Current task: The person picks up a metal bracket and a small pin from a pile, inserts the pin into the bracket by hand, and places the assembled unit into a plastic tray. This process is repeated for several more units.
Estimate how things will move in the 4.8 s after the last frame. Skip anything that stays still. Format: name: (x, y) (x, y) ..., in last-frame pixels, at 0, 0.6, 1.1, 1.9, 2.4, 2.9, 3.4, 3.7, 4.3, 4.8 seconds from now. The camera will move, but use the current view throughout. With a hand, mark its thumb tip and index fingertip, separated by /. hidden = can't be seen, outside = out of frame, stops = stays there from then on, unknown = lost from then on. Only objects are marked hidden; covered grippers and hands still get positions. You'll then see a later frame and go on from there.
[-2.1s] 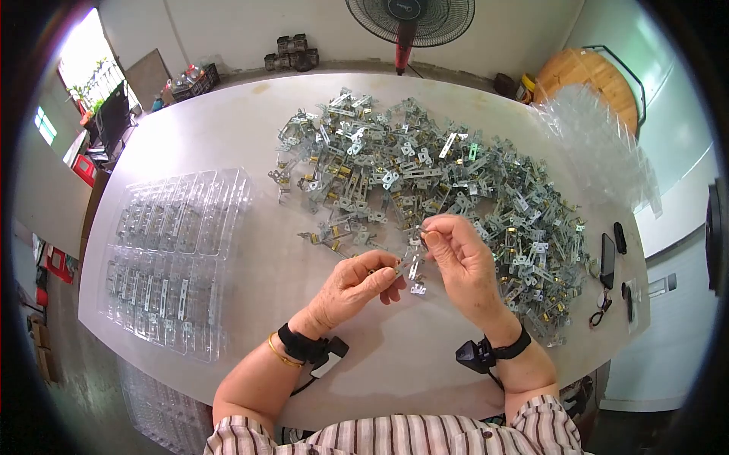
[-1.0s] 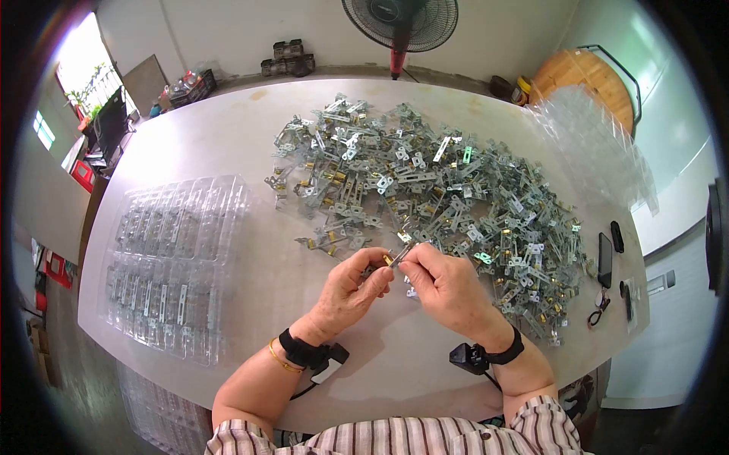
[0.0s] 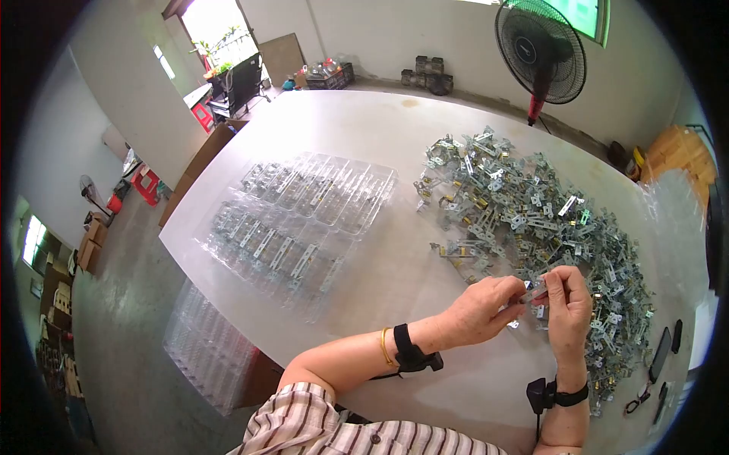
metal hinge bracket: (532, 293) (424, 210) (341, 189) (379, 204) stops
metal hinge bracket: (451, 250) (451, 250) (451, 250) (465, 254) (468, 247) (488, 290) (478, 290) (478, 287) (479, 289) (485, 294)
thin metal pin: hidden (443, 344) (440, 349) (442, 358) (443, 358) (522, 288) (504, 282) (503, 284) (504, 288) (500, 290)
left hand: (521, 310)/(521, 292) (423, 212)/(418, 206) (330, 196)/(324, 193) (466, 256)/(462, 249) (466, 247)/(468, 243) (489, 286)/(490, 274) (487, 271)/(490, 281) (488, 274)/(489, 282) (488, 276)/(487, 283) (496, 294)/(492, 296)
right hand: (553, 274)/(548, 277) (455, 343)/(455, 349) (450, 350)/(451, 357) (453, 358)/(452, 361) (453, 360)/(453, 361) (535, 298)/(526, 301) (510, 292)/(508, 298) (510, 293)/(508, 301) (508, 296)/(508, 302) (502, 298)/(502, 300)

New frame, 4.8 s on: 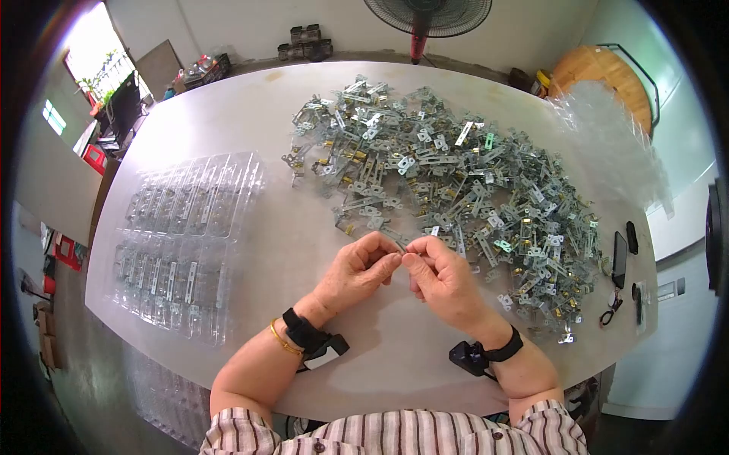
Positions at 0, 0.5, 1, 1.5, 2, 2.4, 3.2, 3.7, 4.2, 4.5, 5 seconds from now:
metal hinge bracket: (386, 258) (385, 254) (374, 254) (384, 259) (403, 278) (383, 280) (387, 230) (395, 267) (390, 270) (387, 275) (389, 285)
thin metal pin: (402, 249) (424, 235) (407, 244) (407, 253) (410, 267) (419, 245) (417, 246) (405, 247) (410, 247) (407, 257) (407, 260)
left hand: (399, 255)/(396, 257) (390, 248)/(392, 254) (375, 232)/(382, 239) (387, 247)/(392, 253) (403, 270)/(399, 278) (398, 256)/(398, 265) (367, 229)/(389, 217) (388, 248)/(398, 255) (392, 248)/(394, 261) (397, 256)/(391, 266) (407, 273)/(401, 279)
right hand: (406, 258)/(408, 259) (430, 241)/(432, 244) (416, 254)/(418, 255) (418, 254)/(418, 253) (414, 261)/(415, 271) (425, 256)/(428, 250) (427, 240)/(424, 241) (418, 257)/(419, 252) (421, 254)/(426, 252) (420, 258)/(427, 252) (419, 262)/(420, 259)

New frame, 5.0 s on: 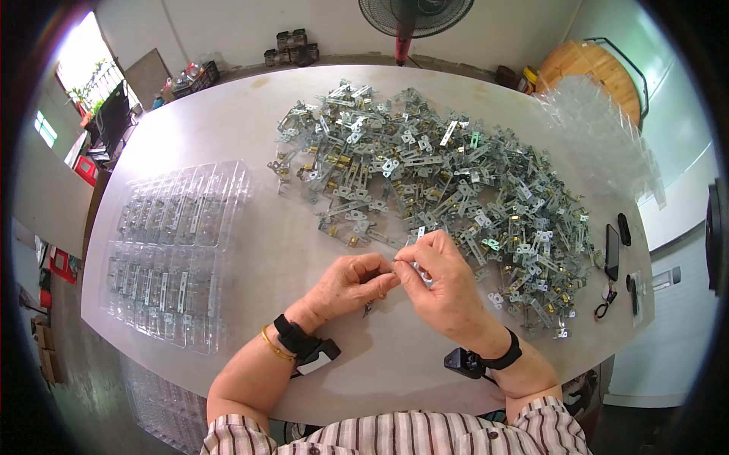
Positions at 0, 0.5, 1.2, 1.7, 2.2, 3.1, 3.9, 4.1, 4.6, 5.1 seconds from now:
metal hinge bracket: (376, 288) (373, 283) (377, 272) (391, 281) (404, 266) (376, 225) (403, 258) (412, 252) (411, 250) (405, 247)
thin metal pin: (393, 263) (408, 241) (403, 249) (396, 254) (417, 243) hidden (409, 244) (419, 232) (429, 218) (416, 239)
left hand: (394, 276)/(389, 282) (387, 265)/(387, 277) (377, 257)/(382, 267) (396, 284)/(386, 280) (416, 271)/(399, 274) (382, 228)/(379, 235) (411, 270)/(395, 264) (399, 259)/(402, 253) (405, 263)/(411, 245) (404, 259)/(402, 237)
right hand: (405, 264)/(406, 261) (418, 247)/(419, 243) (417, 254)/(415, 247) (413, 258)/(405, 253) (426, 251)/(428, 247) (352, 410)/(357, 414) (415, 244)/(413, 244) (428, 231)/(423, 231) (443, 222)/(442, 215) (429, 244)/(431, 238)

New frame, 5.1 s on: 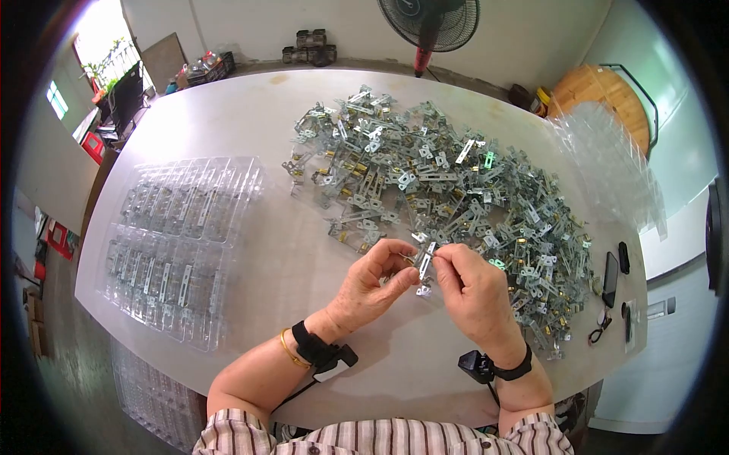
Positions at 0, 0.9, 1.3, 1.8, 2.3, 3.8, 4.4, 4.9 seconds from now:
metal hinge bracket: (418, 262) (432, 273) (433, 264) (285, 251) (199, 285) (209, 289) stops
metal hinge bracket: (349, 238) (349, 238) (349, 238) (349, 238) (349, 238) (373, 253) (380, 276) (381, 286)
thin metal pin: (429, 255) hidden hidden (369, 313) (365, 321) (379, 346) (389, 340) (410, 261)
left hand: (415, 273)/(414, 251) (422, 285)/(431, 266) (426, 283)/(418, 267) (292, 261)/(281, 248) (202, 291)/(193, 288) (371, 260)/(370, 247) (376, 248)/(385, 258) (381, 255)/(389, 269)
right hand: (441, 261)/(445, 255) (450, 251)/(446, 254) (455, 244)/(450, 246) (382, 314)/(382, 318) (377, 321)/(380, 328) (392, 344)/(388, 340) (398, 337)/(394, 341) (424, 265)/(422, 259)

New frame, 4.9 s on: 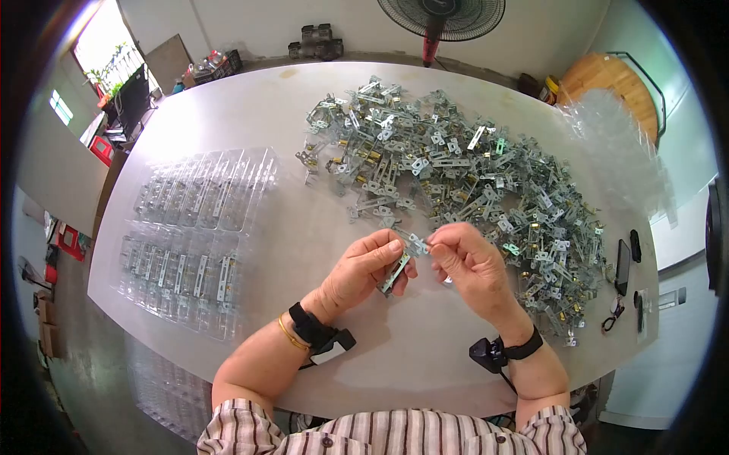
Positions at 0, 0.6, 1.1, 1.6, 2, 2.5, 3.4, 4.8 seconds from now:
metal hinge bracket: (398, 268) (406, 257) (393, 266) (404, 262) (413, 272) (393, 258) (419, 270) (421, 241)
thin metal pin: (426, 243) (432, 246) (426, 250) (420, 256) (443, 247) (426, 251) (422, 252) (449, 244)
left hand: (397, 239)/(405, 253) (412, 251)/(415, 248) (401, 240)/(414, 253) (412, 256)/(417, 255) (421, 267)/(424, 269) (395, 236)/(405, 253) (416, 260)/(423, 265) (402, 243)/(421, 232)
right hand: (440, 248)/(438, 242) (437, 252)/(435, 252) (436, 259)/(435, 264) (429, 265)/(428, 257) (443, 257)/(445, 255) (435, 261)/(436, 261) (442, 260)/(431, 259) (459, 245)/(455, 244)

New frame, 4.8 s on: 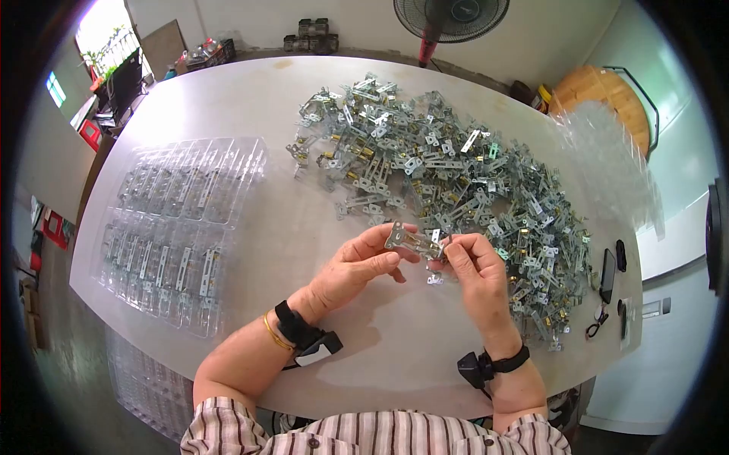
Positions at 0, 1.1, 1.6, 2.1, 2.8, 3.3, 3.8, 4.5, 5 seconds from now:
metal hinge bracket: (415, 241) (392, 270) (394, 280) (397, 286) (394, 271) (414, 279) (413, 272) (428, 252) (405, 251)
thin metal pin: (441, 246) (422, 259) (417, 264) (436, 252) (424, 256) (412, 261) (424, 259) (444, 240) (418, 260)
left hand: (394, 242)/(413, 233) (403, 255)/(412, 264) (408, 271)/(406, 276) (414, 278)/(414, 283) (401, 256)/(411, 266) (415, 287)/(409, 284) (417, 292)/(411, 280) (409, 269)/(423, 271) (405, 268)/(411, 251)
right hand: (452, 247)/(447, 246) (432, 266)/(436, 266) (429, 267)/(433, 262) (439, 261)/(443, 258) (434, 264)/(438, 267) (432, 266)/(423, 267) (435, 265)/(435, 260) (452, 248)/(452, 247) (428, 272)/(432, 270)

